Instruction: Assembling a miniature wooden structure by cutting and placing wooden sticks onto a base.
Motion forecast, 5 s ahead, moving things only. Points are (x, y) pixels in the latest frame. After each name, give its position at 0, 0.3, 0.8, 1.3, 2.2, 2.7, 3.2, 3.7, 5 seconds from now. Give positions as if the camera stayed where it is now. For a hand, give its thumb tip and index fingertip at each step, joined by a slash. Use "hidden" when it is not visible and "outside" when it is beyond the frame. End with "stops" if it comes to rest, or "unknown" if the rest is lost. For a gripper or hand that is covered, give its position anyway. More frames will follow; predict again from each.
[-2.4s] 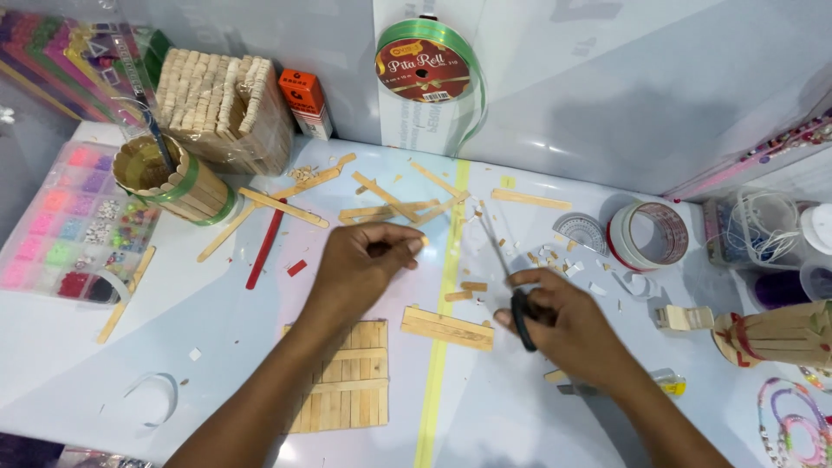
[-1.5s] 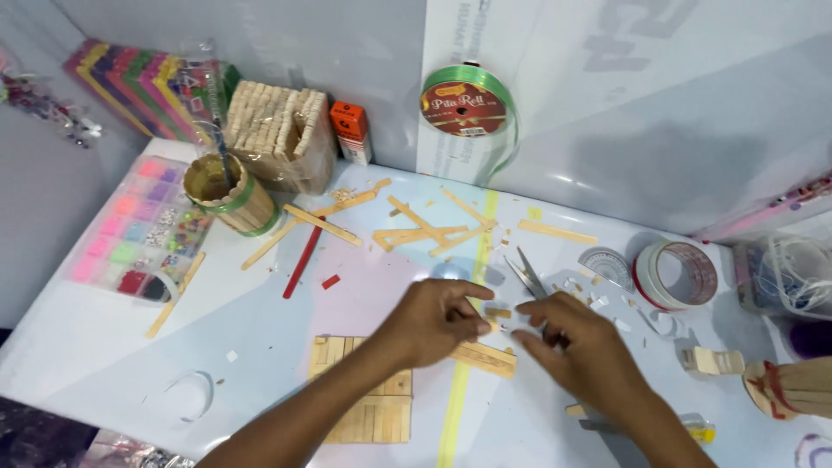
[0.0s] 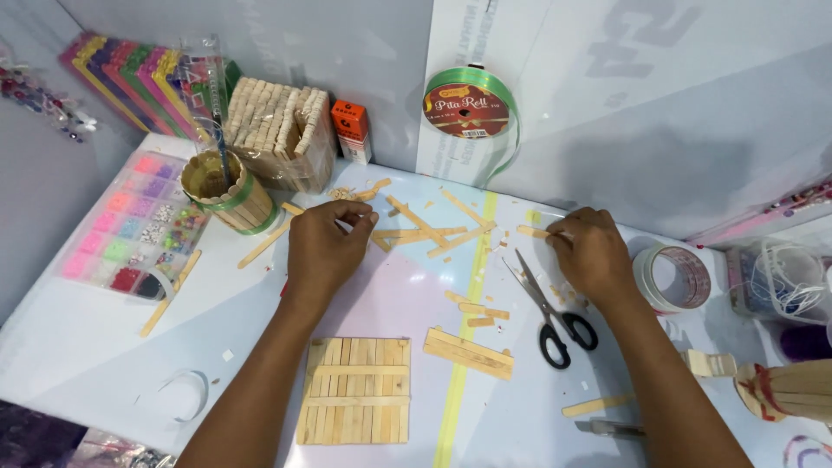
plain wooden craft stick: (549, 235) (549, 233) (440, 261) (358, 205) (364, 210) (414, 251) (420, 260) (420, 262) (428, 280)
plain wooden craft stick: (417, 221) (417, 221) (417, 221) (415, 222) (434, 218) (433, 239) (432, 251) (434, 255) (441, 259)
left hand: (368, 221)/(370, 212) (363, 214)/(363, 207) (417, 240)/(423, 221) (342, 189)/(351, 184) (347, 190)/(358, 187) (405, 220)/(407, 217) (419, 228)/(413, 234) (424, 230)/(418, 233) (434, 250)/(432, 248)
right hand: (560, 239)/(550, 232) (558, 235)/(554, 229) (444, 268)/(439, 252) (433, 228)/(436, 215) (449, 231)/(446, 229) (439, 252)/(431, 241) (435, 268)/(431, 258) (431, 271)/(433, 270) (434, 273)/(440, 275)

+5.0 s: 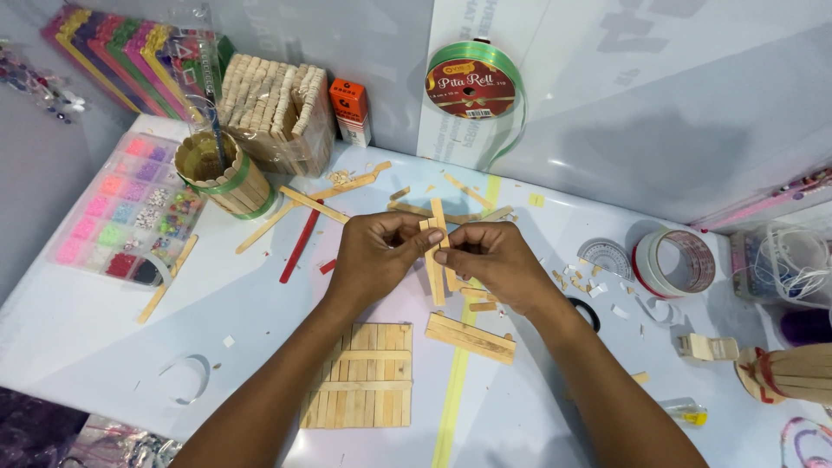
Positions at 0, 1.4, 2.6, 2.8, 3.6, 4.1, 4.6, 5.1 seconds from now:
narrow glued wooden stick panel: (471, 338) (471, 338) (471, 338) (471, 338) (476, 335) (487, 308) (483, 296) (476, 280)
plain wooden craft stick: (432, 264) (429, 259) (485, 261) (537, 301) (515, 389) (511, 390) (507, 386) (501, 385)
plain wooden craft stick: (445, 243) (444, 249) (502, 254) (556, 295) (515, 382) (513, 383) (511, 376) (502, 379)
plain wooden craft stick: hidden (437, 254) (493, 258) (546, 297) hidden hidden hidden hidden
left hand: (437, 234)/(434, 232) (431, 226)/(424, 234) (458, 245)/(463, 222) (454, 331)/(462, 311) (452, 342)/(449, 326) (472, 321)/(464, 317) (470, 298)/(457, 302) (463, 283)/(454, 289)
right hand: (437, 257)/(443, 260) (442, 268)/(442, 269) (492, 280)/(488, 287) (544, 321)/(539, 326) (527, 398)/(530, 402) (525, 403)/(530, 409) (522, 397)/(537, 410) (519, 395)/(532, 405)

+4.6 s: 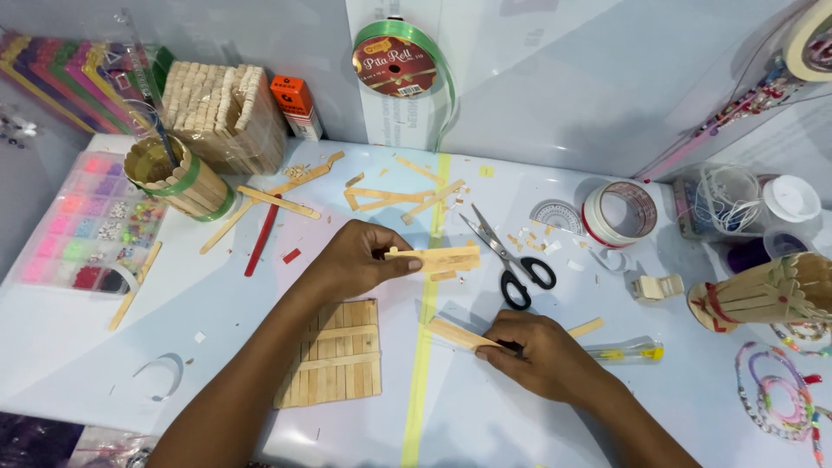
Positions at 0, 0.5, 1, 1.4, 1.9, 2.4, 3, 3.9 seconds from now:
narrow glued wooden stick panel: (433, 260) (424, 245) (420, 234) (458, 287) (479, 287) (397, 258) (385, 258) (366, 258)
plain wooden craft stick: (469, 333) (462, 337) (464, 334) (469, 333) (469, 333) (466, 330) (468, 294) (454, 288)
left hand: (420, 263)/(410, 269) (411, 249)/(404, 256) (408, 239)/(401, 245) (444, 292)/(439, 288) (441, 281)/(443, 274) (365, 249)/(361, 243) (416, 258)/(419, 246) (423, 295)/(430, 282)
right hand: (481, 351)/(497, 362) (479, 350)/(492, 357) (482, 345)/(479, 334) (505, 303)/(506, 283) (520, 292)/(516, 298) (479, 356)/(482, 331) (487, 310)/(483, 311) (483, 295)/(473, 284)

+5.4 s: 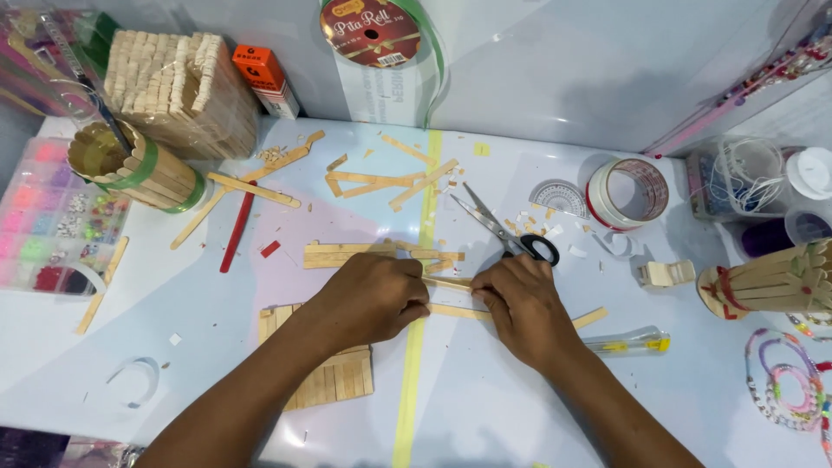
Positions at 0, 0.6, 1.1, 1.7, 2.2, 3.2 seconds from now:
plain wooden craft stick: (455, 311) (457, 308) (459, 309) (457, 325) (456, 330) (461, 299)
plain wooden craft stick: (451, 283) (461, 278) (463, 278) (465, 280) (468, 276) (462, 282)
plain wooden craft stick: (450, 287) (459, 292) (460, 292) (462, 314) (464, 315) (461, 291)
left hand: (414, 307)/(417, 305) (416, 291)/(418, 286) (414, 299)/(421, 292) (420, 300)/(427, 293) (423, 296)/(425, 295) (447, 295)/(420, 305)
right hand: (481, 290)/(475, 292) (486, 274)/(478, 272) (490, 275)/(487, 273) (493, 280)/(491, 279) (499, 277)/(499, 275) (479, 299)/(476, 282)

